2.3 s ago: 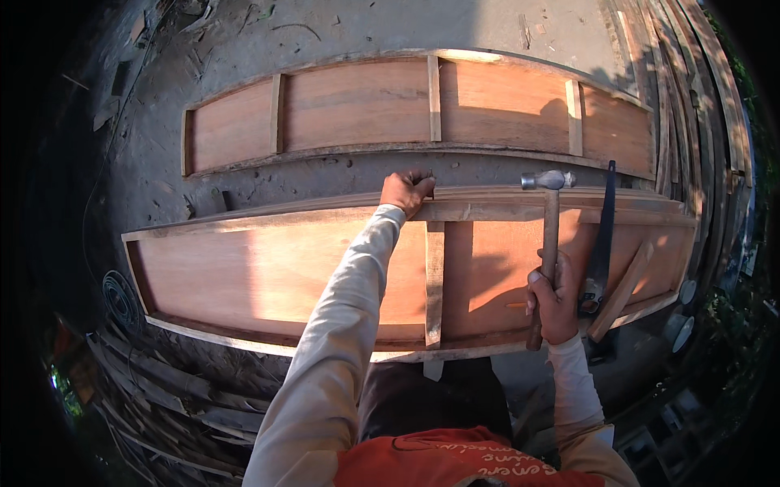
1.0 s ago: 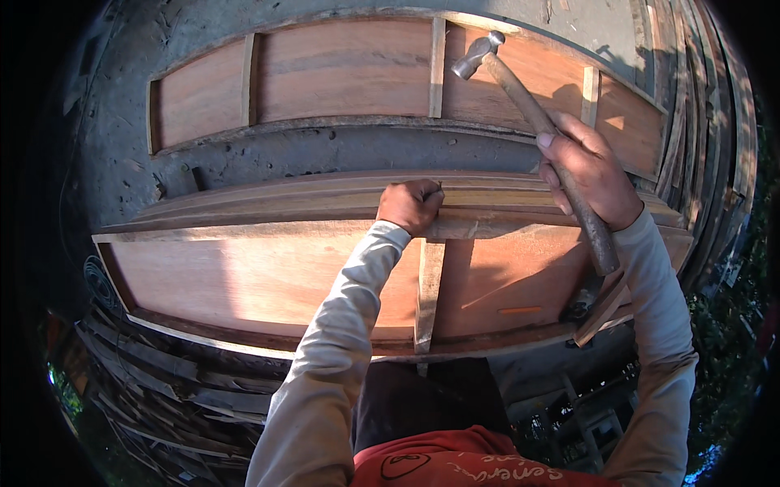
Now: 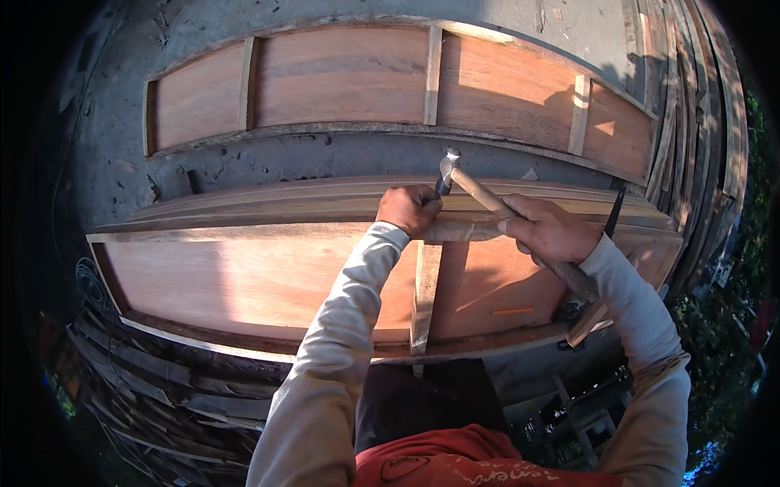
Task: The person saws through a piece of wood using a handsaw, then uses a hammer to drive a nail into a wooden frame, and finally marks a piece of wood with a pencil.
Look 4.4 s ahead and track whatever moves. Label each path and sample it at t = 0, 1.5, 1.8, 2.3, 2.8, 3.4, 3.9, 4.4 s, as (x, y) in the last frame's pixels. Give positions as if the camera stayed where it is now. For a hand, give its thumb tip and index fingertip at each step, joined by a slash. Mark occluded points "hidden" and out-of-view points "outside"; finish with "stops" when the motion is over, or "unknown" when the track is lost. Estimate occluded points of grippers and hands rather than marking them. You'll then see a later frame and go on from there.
wooden-handled hammer: (502, 209) (465, 173) (540, 72) (545, 110) (449, 207) (460, 150) (513, 61) (493, 120)
metal nail: (440, 198) (390, 225) (390, 225) (390, 225) (390, 225) (390, 225) hidden hidden
left hand: (438, 202)/(434, 197) (363, 213)/(358, 212) (356, 214)/(351, 212) (360, 211)/(354, 208) (356, 223)/(350, 218) (350, 222)/(345, 218) (353, 212)/(347, 209) (358, 211)/(353, 206)
right hand: (505, 225)/(498, 217) (461, 207)/(474, 194) (507, 121)/(509, 130) (520, 116)/(515, 121) (449, 238)/(462, 242) (466, 166)/(477, 175) (480, 93)/(485, 108) (474, 134)/(476, 152)

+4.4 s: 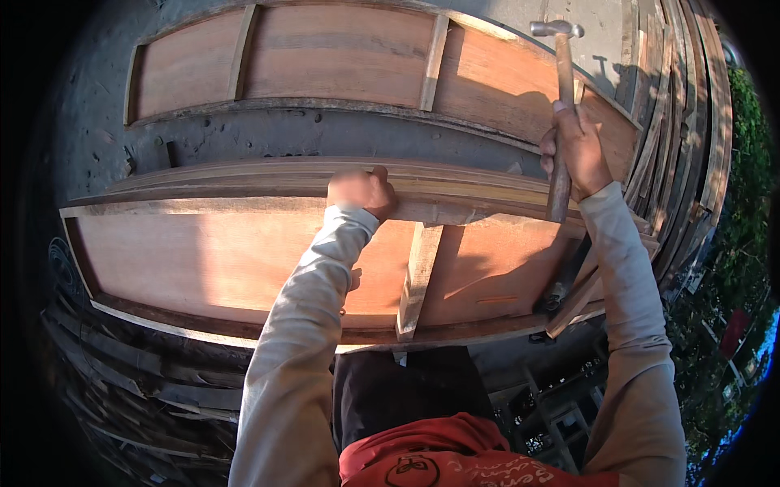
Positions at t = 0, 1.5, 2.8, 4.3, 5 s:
wooden-handled hammer: (565, 100) (459, 331) stops
orange pencil: (496, 298) (590, 347) hidden outside outside
short wooden batten: (578, 298) (578, 298) (385, 445) (312, 462) (251, 406)
left hand: (383, 182)/(375, 176) (587, 360)/(591, 351) outside outside outside
right hand: (548, 109)/(541, 128) (599, 379)/(607, 370) outside outside outside

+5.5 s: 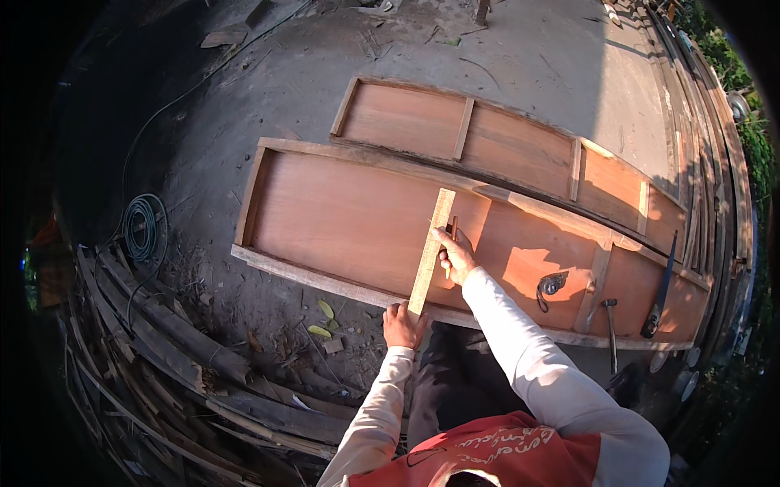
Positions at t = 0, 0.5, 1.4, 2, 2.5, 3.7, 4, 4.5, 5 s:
orange pencil: (453, 231) (476, 187) (494, 182) (506, 194) (500, 250) (493, 247) (478, 251) (470, 248) (472, 247)
short wooden batten: (430, 253) (463, 203) (489, 195) (469, 203) (466, 217) (458, 227) (456, 227) (461, 223) (462, 219)
left hand: (426, 315)/(406, 301) (462, 253)/(442, 245) (485, 240)/(471, 233) (475, 239)/(462, 235) (466, 245)/(457, 245) (458, 248)/(449, 251) (458, 249)/(447, 247) (461, 245)/(453, 245) (464, 242)/(456, 241)
right hand: (435, 229)/(439, 229) (468, 180)/(468, 186) (498, 172)/(492, 175) (510, 191)/(501, 194) (502, 250)/(498, 252) (494, 243)/(493, 243) (483, 245)/(487, 241) (474, 242)/(479, 237) (475, 241)/(480, 233)

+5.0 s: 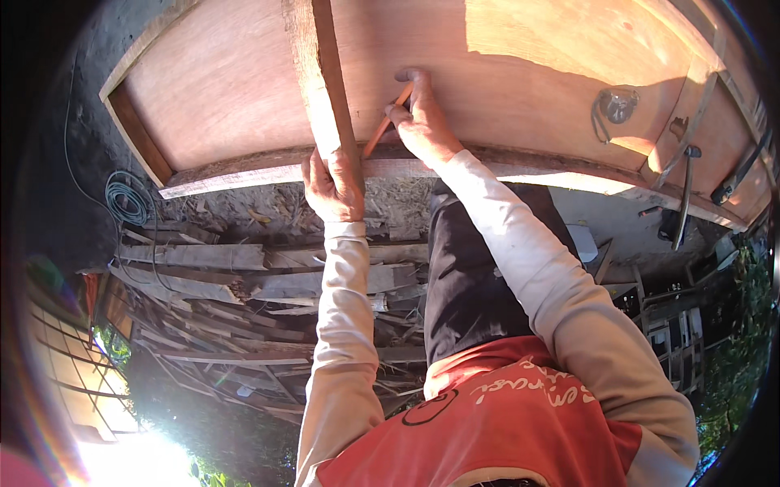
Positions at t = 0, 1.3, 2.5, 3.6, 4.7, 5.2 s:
handsaw: (740, 170) (740, 170) (740, 170) (740, 170) (756, 180) (749, 165)
orange pencil: (388, 119) (377, 138) (592, 152) (617, 150) stops
short wooden batten: (319, 79) (302, 90) outside hidden hidden hidden
left hand: (338, 149)/(328, 141) (320, 168)/(308, 159) outside unknown
right hand: (386, 110)/(396, 81) (360, 143)/(361, 119) (664, 324)/(673, 320) unknown

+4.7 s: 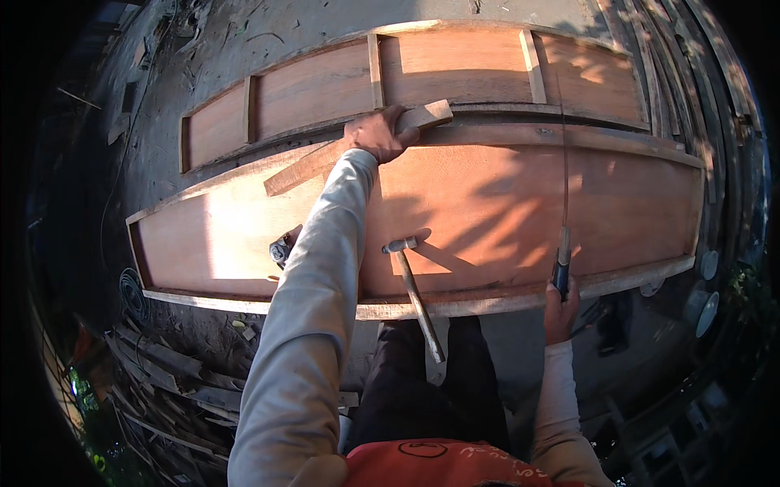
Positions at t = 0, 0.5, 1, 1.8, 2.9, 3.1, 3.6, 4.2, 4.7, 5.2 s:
handsaw: (565, 207) (470, 204) (467, 209) (473, 213) (453, 170) (468, 203) (468, 219) (392, 160) (390, 166) (384, 158)
short wooden batten: (356, 144) (354, 144) (346, 150) (339, 153) (326, 149) (323, 146) (318, 140) (279, 173) (268, 187) (261, 179)
left hand: (412, 126)/(397, 109) (403, 112)/(396, 119) (388, 121)/(382, 130) (382, 125)/(379, 129) (383, 141)/(367, 128) (379, 138)/(364, 126) (374, 131)/(359, 120) (311, 150)/(304, 139) (296, 165)/(293, 156) (289, 155)/(286, 147)
right hand: (550, 287)/(553, 275) (484, 305)/(488, 298) (456, 304)/(462, 301) (449, 309)/(456, 301) (418, 236)/(424, 239) (434, 293)/(439, 292) (404, 300)/(416, 302) (325, 225)/(337, 230) (302, 241)/(313, 241) (284, 223)/(295, 221)

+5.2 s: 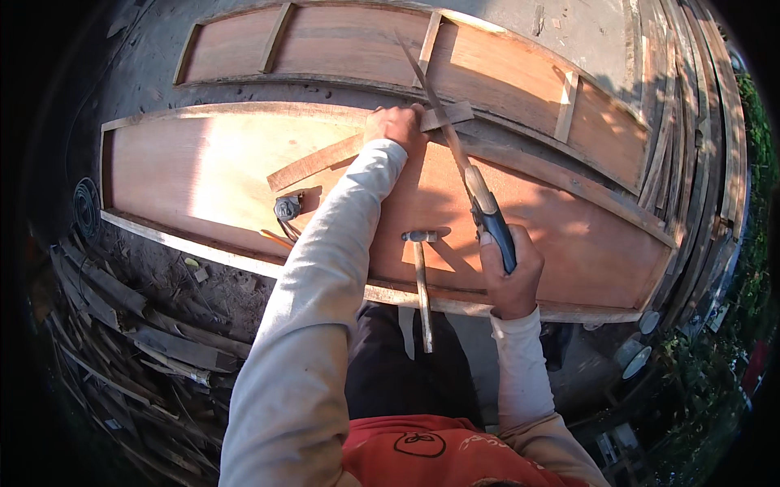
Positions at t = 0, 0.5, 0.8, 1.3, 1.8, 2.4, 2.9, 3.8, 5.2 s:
handsaw: (459, 156) (483, 204) (493, 173) (494, 194) (498, 202) (479, 244) (475, 234) (382, 249) (288, 174)
short wooden batten: (366, 141) (368, 141) (382, 145) (375, 139) (366, 128) (363, 151) (381, 159) (317, 167) (281, 153)
left hand: (426, 135)/(418, 119) (429, 132)/(422, 118) (443, 144)/(434, 123) (442, 140)/(423, 119) (428, 119)/(416, 101) (425, 146)/(422, 126) (442, 163)/(432, 140) (347, 186)/(332, 147) (303, 170)/(295, 134)
right hand: (491, 259)/(499, 258) (510, 300)/(517, 298) (516, 275)/(522, 279) (514, 295)/(523, 296) (522, 325)/(531, 317) (502, 338)/(510, 339) (489, 310)/(492, 307) (400, 319)/(409, 325) (330, 274)/(349, 234)

